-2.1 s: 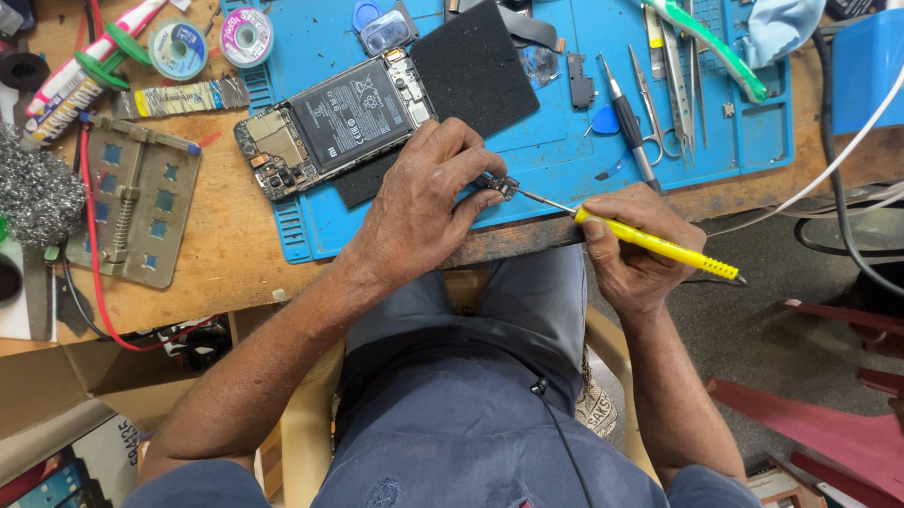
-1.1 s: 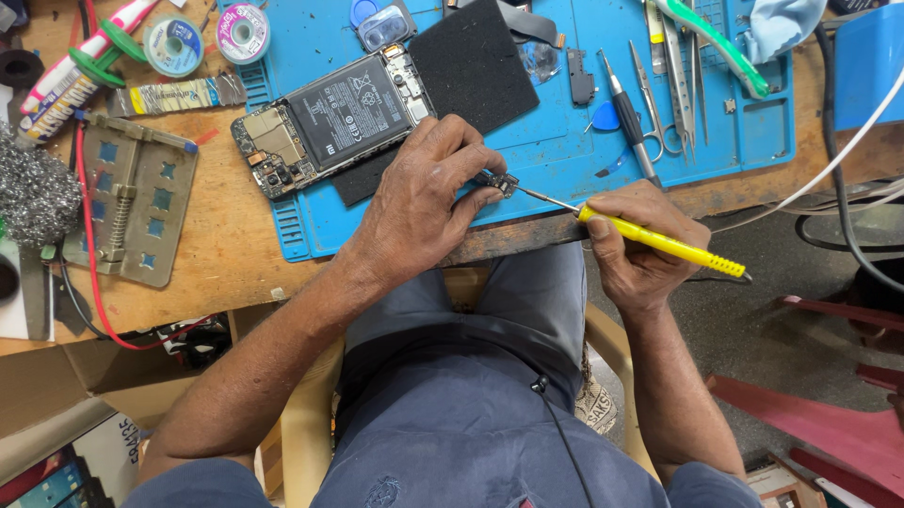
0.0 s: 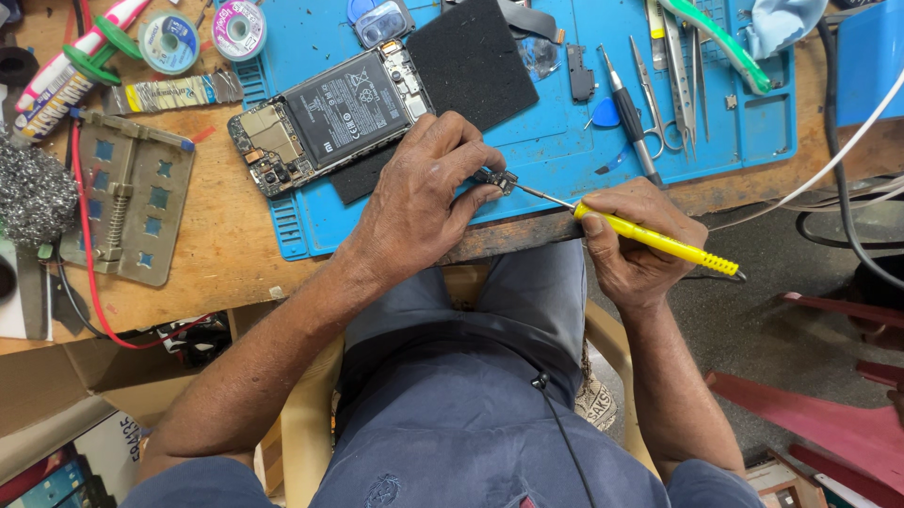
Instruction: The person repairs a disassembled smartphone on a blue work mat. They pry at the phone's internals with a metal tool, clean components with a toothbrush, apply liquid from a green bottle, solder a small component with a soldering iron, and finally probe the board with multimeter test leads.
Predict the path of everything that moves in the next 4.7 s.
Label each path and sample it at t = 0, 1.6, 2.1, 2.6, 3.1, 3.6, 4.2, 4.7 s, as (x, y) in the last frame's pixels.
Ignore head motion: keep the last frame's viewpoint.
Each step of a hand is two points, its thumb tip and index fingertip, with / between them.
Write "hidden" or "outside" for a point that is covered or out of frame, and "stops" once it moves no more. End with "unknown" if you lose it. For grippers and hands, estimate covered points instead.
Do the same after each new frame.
yellow-handled soldering tool: (633, 234) outside hidden hidden hidden outside stops
small charging port board: (499, 179) (484, 179) (479, 174) (499, 173) (475, 193) (467, 194) stops
green and white toothbrush: (712, 31) (712, 31) (712, 31) (712, 31) (712, 31) (701, 13) (711, 14) outside
left hand: (499, 196)/(496, 167) (477, 189)/(482, 162) (464, 177)/(486, 156) (485, 179)/(494, 160) (469, 202)/(465, 178) (456, 204)/(456, 181) (455, 202)/(455, 184) (456, 203)/(450, 187)
right hand: (590, 206)/(594, 197) outside unknown

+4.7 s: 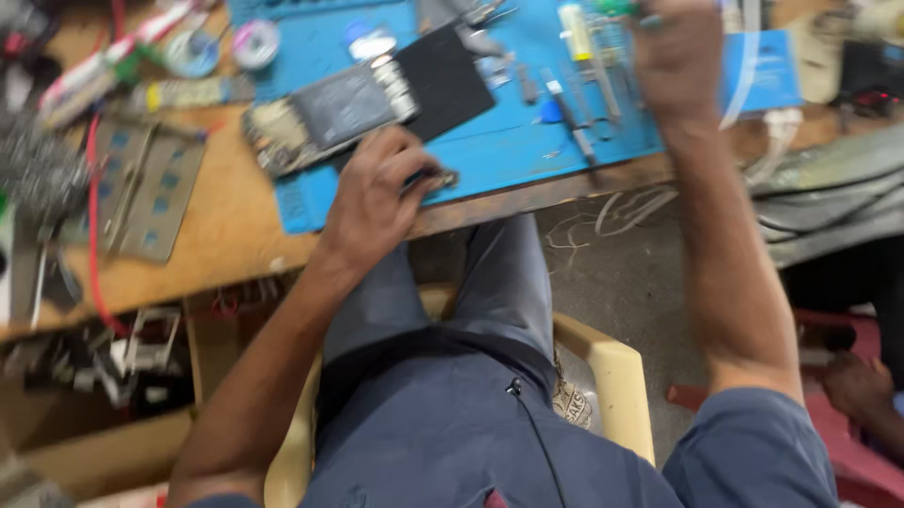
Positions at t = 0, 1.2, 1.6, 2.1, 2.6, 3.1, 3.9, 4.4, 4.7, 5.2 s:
small charging port board: (444, 179) (443, 179) (443, 179) (391, 151) (383, 128) (441, 100) (476, 92) (474, 89) (480, 90) (487, 92)
green and white toothbrush: (621, 8) (535, 177) (537, 186) (640, 57) (636, 61) stops
black flex ribbon cable: (483, 45) (483, 45) (483, 45) (483, 45) (512, 4) (496, 63) (515, 60) (466, 124) (462, 128) (460, 117)
left hand: (434, 182)/(429, 167) (439, 183)/(428, 171) (440, 185)/(429, 174) (402, 170)/(402, 140) (387, 142)/(381, 104) (479, 89)/(478, 102) (472, 106)/(474, 77) (475, 114)/(467, 75) (475, 118)/(473, 83) (481, 126)/(476, 86)
right hand: (627, 25)/(628, 4) (543, 195)/(516, 176) (549, 193)/(521, 177) (583, 70)/(580, 43) (536, 40)/(539, 29) (514, 110)/(510, 90) (510, 110)/(510, 97) (500, 107)/(503, 89) (492, 109)/(501, 87) (505, 101)/(512, 77)

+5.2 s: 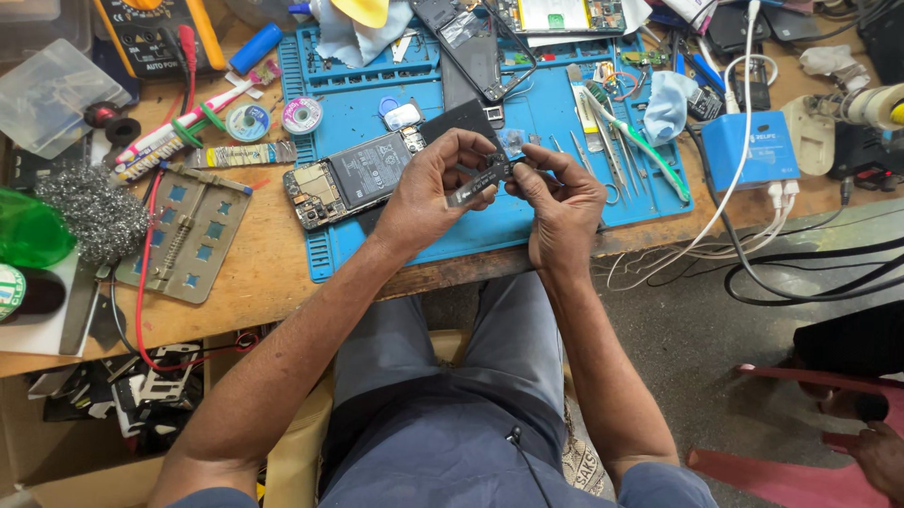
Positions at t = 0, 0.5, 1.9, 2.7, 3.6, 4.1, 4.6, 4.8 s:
small charging port board: (503, 161) (491, 162) (493, 186) (492, 182) (495, 189) (427, 178) (454, 312) (450, 325)
black flex ribbon cable: (477, 183) (484, 138) (522, 129) (515, 127) (501, 135) (402, 130) (435, 299) hidden
white USB charging cable: (720, 251) (720, 251) (720, 251) (720, 251) (720, 251) (720, 251) (662, 262) (660, 287)
left hand: (497, 191)/(492, 156) (485, 175)/(488, 155) (486, 176)/(493, 167) (487, 178)/(485, 166) (488, 183)/(480, 152) (423, 173)/(424, 154) (446, 310)/(448, 307) (451, 317)/(450, 314)
right hand: (519, 169)/(526, 148) (525, 163)/(528, 154) (503, 174)/(506, 179) (498, 180)/(502, 168) (498, 188)/(520, 140) (680, 330)/(675, 334) (653, 266)/(665, 252) (639, 292)/(643, 298)

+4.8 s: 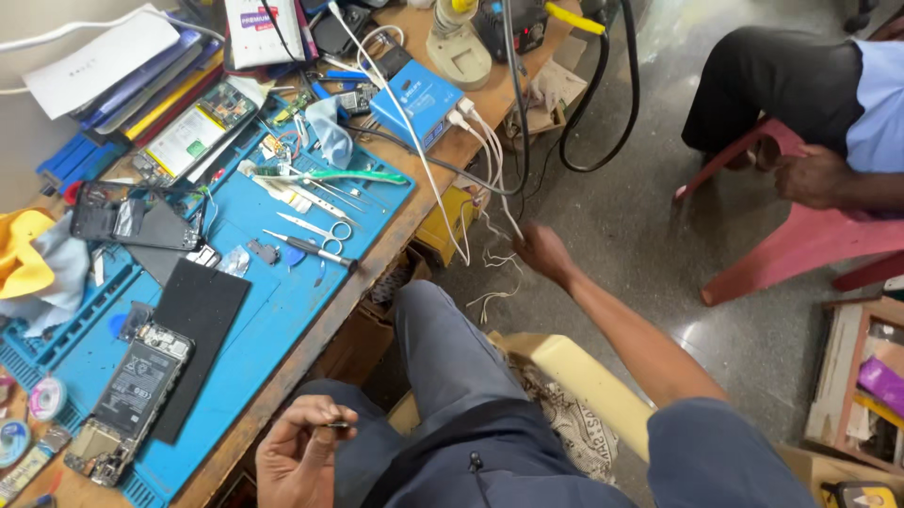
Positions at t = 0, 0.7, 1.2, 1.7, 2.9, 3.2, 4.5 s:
small charging port board: (336, 425) (333, 340) (330, 271) (279, 379) (254, 373) (269, 368) outside
black flex ribbon cable: hidden hidden hidden (213, 382) (191, 405) (197, 402) outside
white USB charging cable: (511, 219) (522, 315) (555, 273) (476, 349) (392, 310) (395, 309) (189, 279)
left hand: (330, 418)/(329, 416) (478, 321)/(486, 314) (336, 276)/(347, 267) (282, 388)/(282, 368) (263, 391)/(255, 381) (278, 386)/(270, 374) outside
right hand: (500, 237)/(510, 237) (556, 339)/(507, 323) (727, 287)/(722, 272) (546, 274)/(533, 244) (289, 399)/(269, 383) (297, 395)/(279, 382) (429, 196)/(441, 219)

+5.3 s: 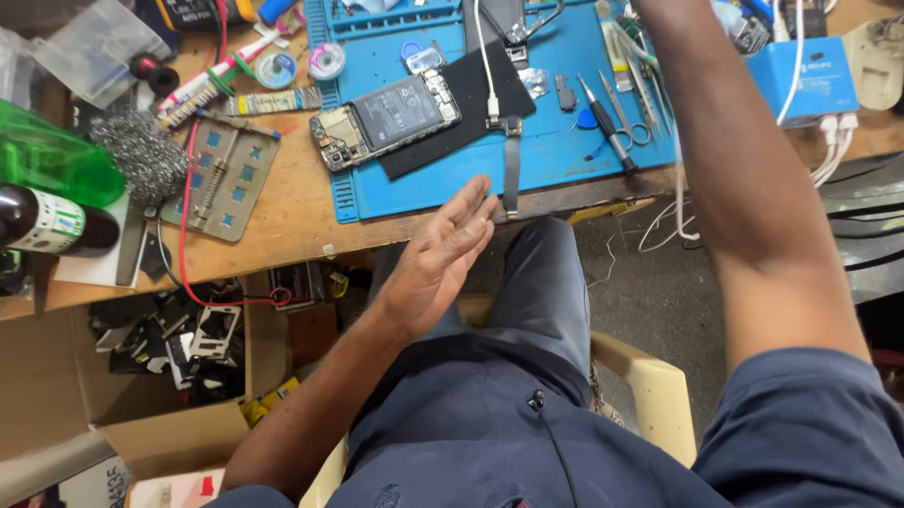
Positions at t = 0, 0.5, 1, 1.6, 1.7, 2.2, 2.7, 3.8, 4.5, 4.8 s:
white USB charging cable: (571, 5) outside stops
orange and black multimeter: (191, 11) (191, 11) outside outside outside outside outside outside stops
test probe with red lead: hidden hidden hidden hidden hidden hidden hidden (481, 341) (693, 332) (499, 365)
test probe with black lead: hidden hidden hidden hidden hidden hidden hidden (462, 349) (678, 345) (480, 378)
left hand: (474, 224)/(481, 185) (306, 139)/(317, 127) (361, 188)/(348, 155) (358, 195)/(344, 161) (357, 195)/(343, 161) (356, 196)/(339, 162) (277, 236)/(256, 212) (179, 239)/(200, 217) (222, 330)/(231, 299) (495, 333)/(509, 298)

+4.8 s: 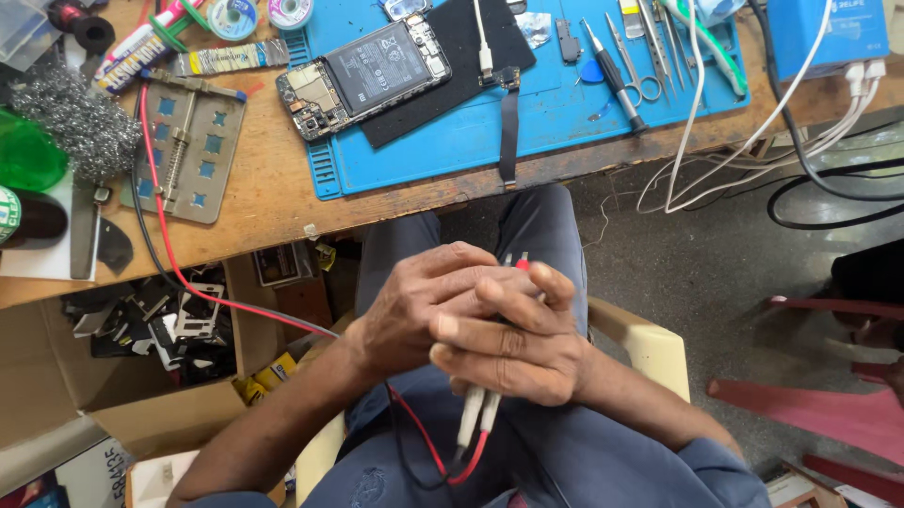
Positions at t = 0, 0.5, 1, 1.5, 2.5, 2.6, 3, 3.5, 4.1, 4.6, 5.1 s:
small charging port board: (500, 78) (500, 78) (501, 32) stops
black flex ribbon cable: (508, 137) (508, 137) (502, 89) (476, 79) (476, 79) (481, 84) (483, 86) (486, 87) stops
test probe with red lead: (504, 346) (553, 143) (522, 26) (666, 75) (541, 180) (522, 182) (525, 177) (523, 177) (523, 177) (553, 202) (536, 196)
test probe with black lead: (484, 360) (309, 214) (295, 175) (274, 134) (398, 161) (402, 165) (414, 172) (419, 174) stops
left hand: (499, 313)/(515, 277) (364, 192)/(377, 172) (362, 156)/(377, 134) (332, 101)/(349, 78) (461, 152)/(452, 127) (458, 155)/(453, 127) (456, 166)/(454, 146) stops
right hand: (471, 357)/(455, 343) (532, 132)/(547, 97) (502, 45)/(517, 21) (650, 72)/(628, 5) (508, 160)/(502, 141) (499, 165)/(496, 146) (501, 159)/(501, 139) (497, 158)/(499, 143) (498, 161)/(498, 140) (500, 185)/(510, 155) (485, 178)/(495, 148)

